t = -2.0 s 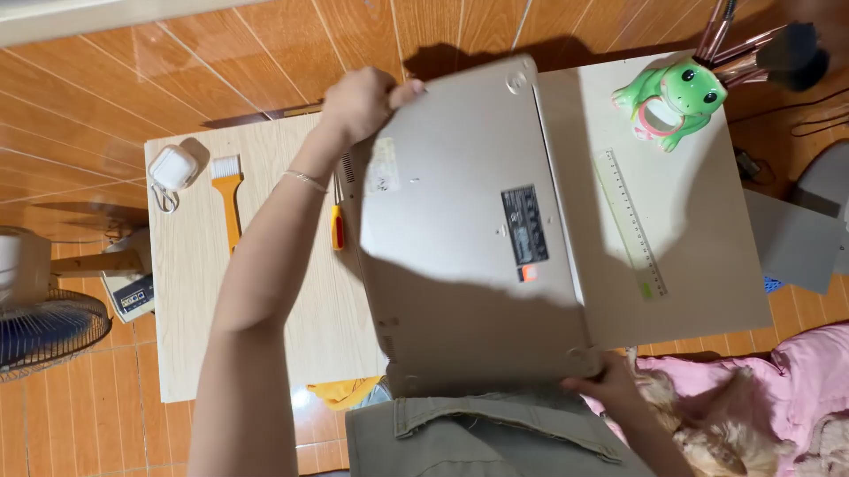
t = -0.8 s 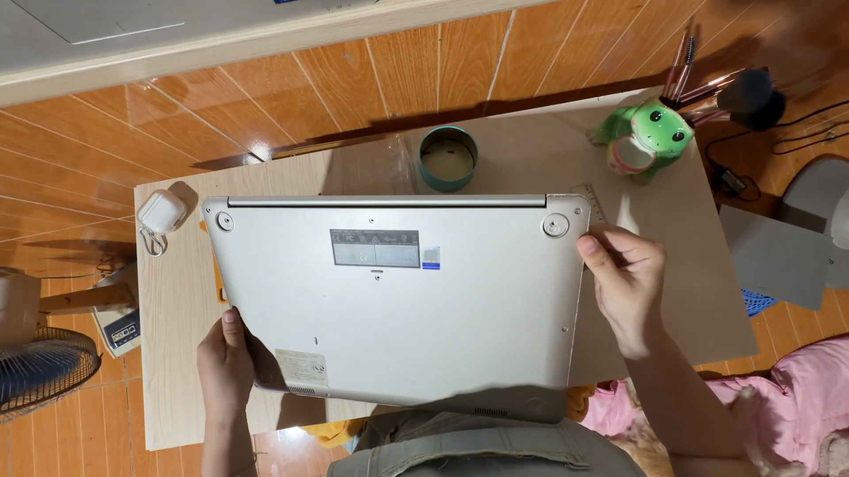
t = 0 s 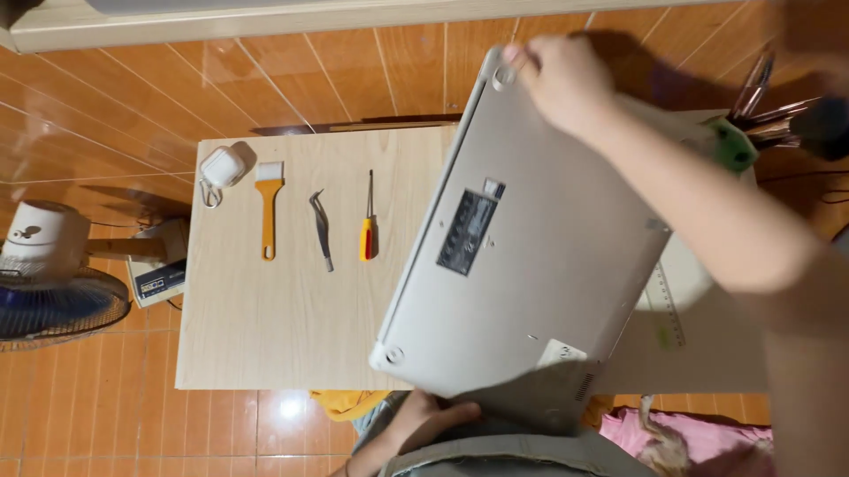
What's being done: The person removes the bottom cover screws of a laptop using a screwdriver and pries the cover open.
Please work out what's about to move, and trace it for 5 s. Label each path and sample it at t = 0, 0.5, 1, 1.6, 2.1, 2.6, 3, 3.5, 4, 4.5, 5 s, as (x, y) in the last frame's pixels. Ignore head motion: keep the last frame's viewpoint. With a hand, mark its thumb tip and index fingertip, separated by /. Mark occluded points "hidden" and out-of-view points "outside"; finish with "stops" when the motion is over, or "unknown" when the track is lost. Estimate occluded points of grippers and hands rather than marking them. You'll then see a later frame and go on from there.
silver laptop: (524, 245) (517, 261) (498, 272) (497, 275) (496, 279) (501, 280) (500, 288) (504, 285) (507, 284) stops
left hand: (472, 407)/(471, 382) (474, 384)/(486, 394) (480, 400)/(491, 412) (474, 398)/(492, 420) (435, 260)/(428, 226) (439, 220)/(404, 186) (439, 228)/(406, 191) (439, 230)/(405, 193) (440, 230)/(405, 192) (390, 240)/(362, 203) (380, 252)/(368, 221)
right hand: (507, 49)/(531, 74) (439, 99)/(470, 124) (403, 124)/(443, 144) (408, 123)/(446, 148) (424, 123)/(451, 144) (600, 242)/(604, 222) (583, 251)/(588, 231) (586, 250)/(590, 227) (586, 245)/(590, 224) (589, 246)/(589, 229) (511, 164)/(529, 133)

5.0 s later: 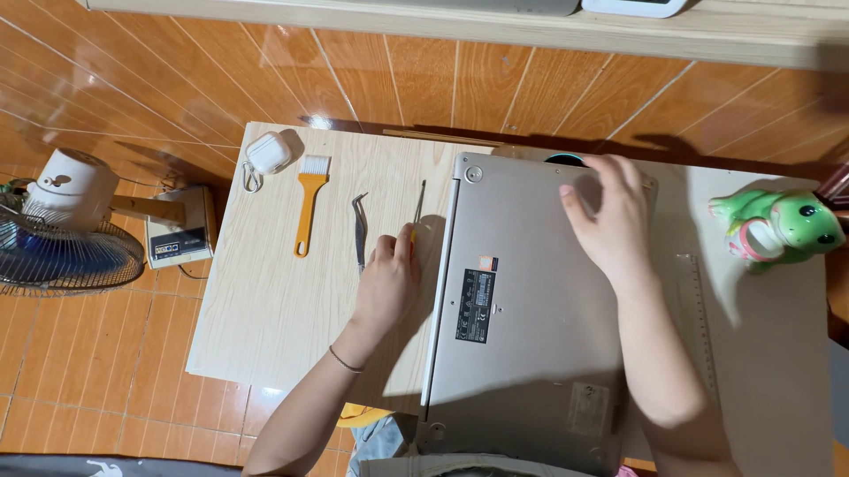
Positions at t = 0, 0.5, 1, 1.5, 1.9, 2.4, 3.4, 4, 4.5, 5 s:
yellow and red screwdriver: (413, 229) (371, 203) (433, 140) hidden hidden hidden hidden hidden hidden hidden
left hand: (413, 257)/(405, 224) (374, 207)/(366, 193) (422, 153)/(423, 151) (468, 158)/(456, 157) (519, 156)/(519, 149) (467, 134)/(452, 140) (487, 131)/(491, 123) (482, 114)/(474, 119) (483, 124)/(486, 122) (486, 123)/(483, 128)
right hand: (564, 188)/(588, 158) (545, 198)/(571, 161) (541, 188)/(558, 162) stops

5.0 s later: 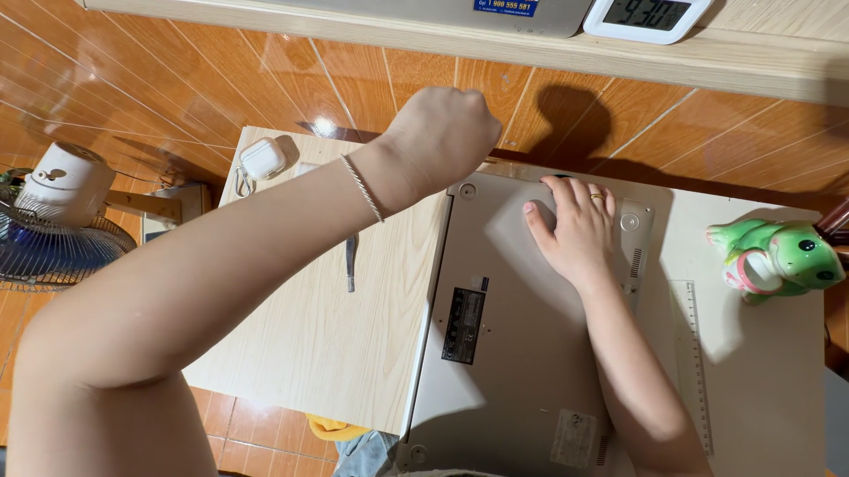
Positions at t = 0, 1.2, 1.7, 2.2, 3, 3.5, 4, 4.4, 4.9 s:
yellow and red screwdriver: hidden hidden hidden hidden hidden (431, 157) (365, 245) (393, 258) (393, 268)
left hand: (473, 144)/(470, 148) (470, 146)/(474, 143) (476, 140)/(477, 140) (470, 138)/(474, 137) (466, 145)/(470, 142) (442, 137)/(403, 149) (367, 249)/(356, 235) (391, 270)/(376, 258) (357, 260)/(337, 244)
right hand: (528, 206)/(547, 180) (528, 207)/(548, 181) (527, 207)/(546, 181) (527, 207)/(546, 182) (527, 206)/(546, 182) (525, 207)/(543, 183) (524, 208)/(541, 183) (527, 209)/(545, 179) (642, 247)/(661, 227)

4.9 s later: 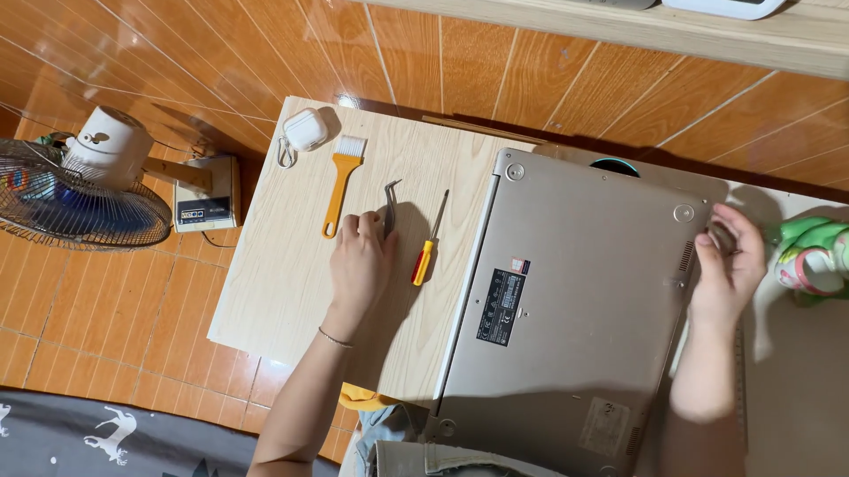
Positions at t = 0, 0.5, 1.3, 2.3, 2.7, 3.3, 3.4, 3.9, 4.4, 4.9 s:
yellow and red screwdriver: (428, 244) (422, 215) (450, 200) (465, 141) hidden hidden hidden hidden (500, 134) (450, 135)
left hand: (393, 233)/(374, 216) (422, 229)/(421, 207) (450, 208)/(452, 191) (454, 158)/(462, 145) (475, 158)/(473, 150) (510, 139)/(495, 143) (518, 135)/(548, 117) (500, 118)/(490, 129) (491, 122)/(501, 118) (451, 107)/(428, 143)
right hand: (693, 235)/(716, 215) (701, 253)/(710, 203) (701, 249)/(708, 202) (697, 247)/(707, 200) (680, 246)/(707, 200) stops

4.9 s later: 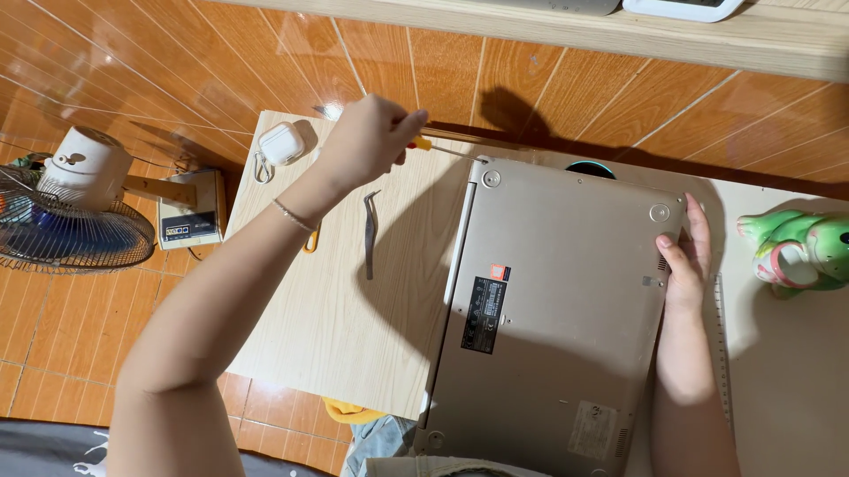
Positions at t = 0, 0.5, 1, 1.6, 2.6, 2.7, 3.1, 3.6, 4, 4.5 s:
yellow and red screwdriver: (424, 144) (408, 218) (413, 228) (413, 228) (413, 228) (413, 228) (413, 228) (413, 228) (424, 222) (414, 203)
curved metal tweezers: (370, 235) (370, 235) (359, 206) (378, 211) (462, 136) (465, 133) (464, 116) (401, 164) (389, 176) (389, 176)
left hand: (426, 115)/(405, 151) (412, 224)/(403, 218) (366, 225)/(361, 206) (394, 219)/(394, 211) (479, 158)/(472, 149) (481, 153)/(473, 149) (478, 135)/(466, 142) (393, 178)/(382, 180) (417, 224)/(402, 208) (410, 214)/(412, 202)
right hand: (662, 240)/(688, 196) (659, 240)/(684, 196) (663, 241)/(687, 199) (666, 243)/(689, 199) (666, 244)/(690, 199) (667, 243)/(691, 199) (666, 243)/(690, 198) (668, 242)/(691, 197) (664, 223)/(699, 198) (500, 191)/(497, 158)

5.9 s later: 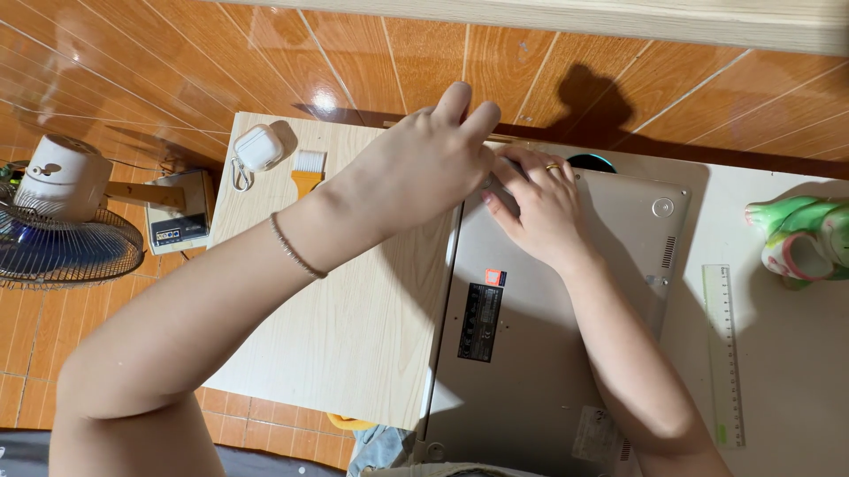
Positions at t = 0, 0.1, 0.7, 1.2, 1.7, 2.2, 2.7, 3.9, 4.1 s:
yellow and red screwdriver: hidden hidden hidden hidden (469, 153) (420, 140) (378, 210) (391, 237) (391, 237)
curved metal tweezers: (366, 193) (366, 193) (366, 193) (366, 193) (366, 193) (366, 193) (366, 193) (412, 161) (431, 141)
left hand: (464, 163)/(448, 160) (474, 150)/(460, 149) (484, 145)/(486, 129) (471, 129)/(475, 120) (462, 128)/(463, 124) (431, 114)/(399, 133) (377, 217)/(372, 209) (448, 171)/(436, 158) (459, 164)/(444, 159)

